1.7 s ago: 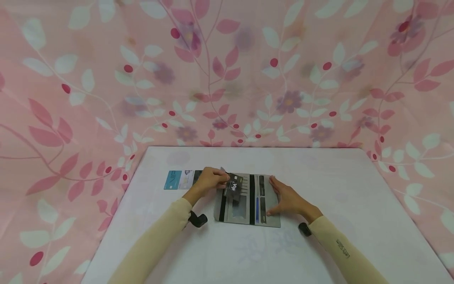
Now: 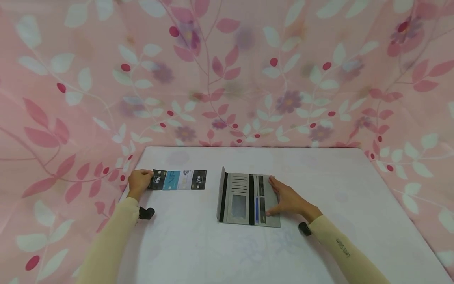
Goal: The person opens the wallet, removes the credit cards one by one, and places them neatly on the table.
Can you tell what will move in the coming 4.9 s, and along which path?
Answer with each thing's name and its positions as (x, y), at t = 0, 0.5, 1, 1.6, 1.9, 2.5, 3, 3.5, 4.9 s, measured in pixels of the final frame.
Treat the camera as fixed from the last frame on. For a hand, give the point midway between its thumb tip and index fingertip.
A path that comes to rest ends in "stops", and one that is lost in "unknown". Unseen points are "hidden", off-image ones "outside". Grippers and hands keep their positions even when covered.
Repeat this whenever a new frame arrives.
left hand: (149, 174) (151, 174) (152, 171) (215, 162) (244, 173) (256, 183) (256, 186) (256, 185) (259, 184)

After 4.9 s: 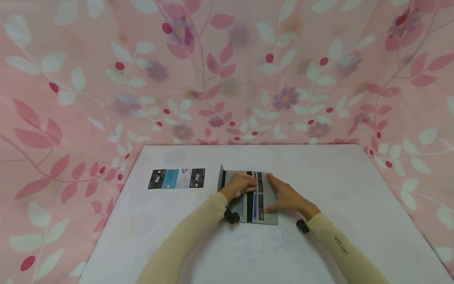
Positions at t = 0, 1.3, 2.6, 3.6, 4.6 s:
black VIP card: (254, 182) (249, 181) (243, 176) (230, 172) (166, 189)
gray wallet: (247, 196) (243, 195) (238, 190) (238, 190) hidden
left hand: (256, 182) (248, 179) (240, 172) (223, 167) (157, 187)
right hand: (265, 192) (259, 191) (256, 188) (256, 189) unknown

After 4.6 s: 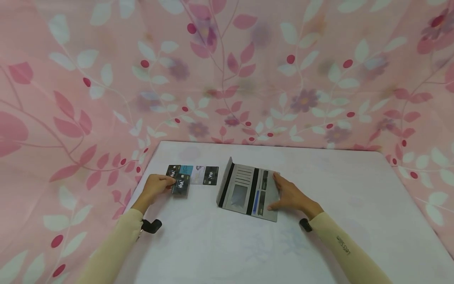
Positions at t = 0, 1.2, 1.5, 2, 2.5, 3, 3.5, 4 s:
black VIP card: (181, 185) (165, 194) stops
left hand: (172, 181) (159, 193) (160, 193) (168, 181) (232, 171) (261, 173) (260, 174) (261, 178)

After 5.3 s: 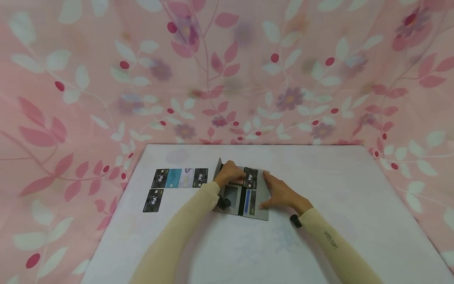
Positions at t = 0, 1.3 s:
black VIP card: (250, 178) (221, 172)
left hand: (241, 176) (212, 169)

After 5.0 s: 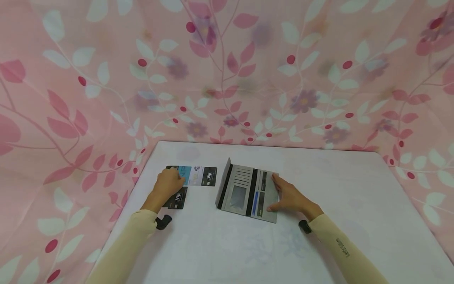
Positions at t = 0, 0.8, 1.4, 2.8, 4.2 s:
dark blue card: (255, 203) (255, 203) (255, 203) (249, 201) (196, 191)
left hand: (180, 182) (251, 189) (254, 192) (247, 192) (188, 181)

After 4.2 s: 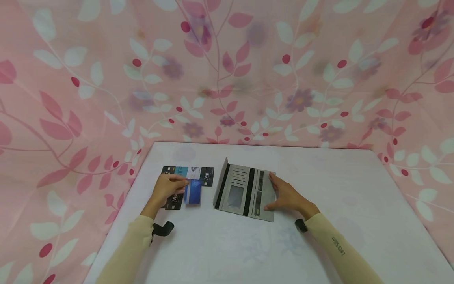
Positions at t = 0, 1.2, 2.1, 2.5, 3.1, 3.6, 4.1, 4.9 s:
left hand: (185, 182) (184, 189) (230, 182) (252, 192) (255, 196) (255, 195) (257, 194) (259, 196)

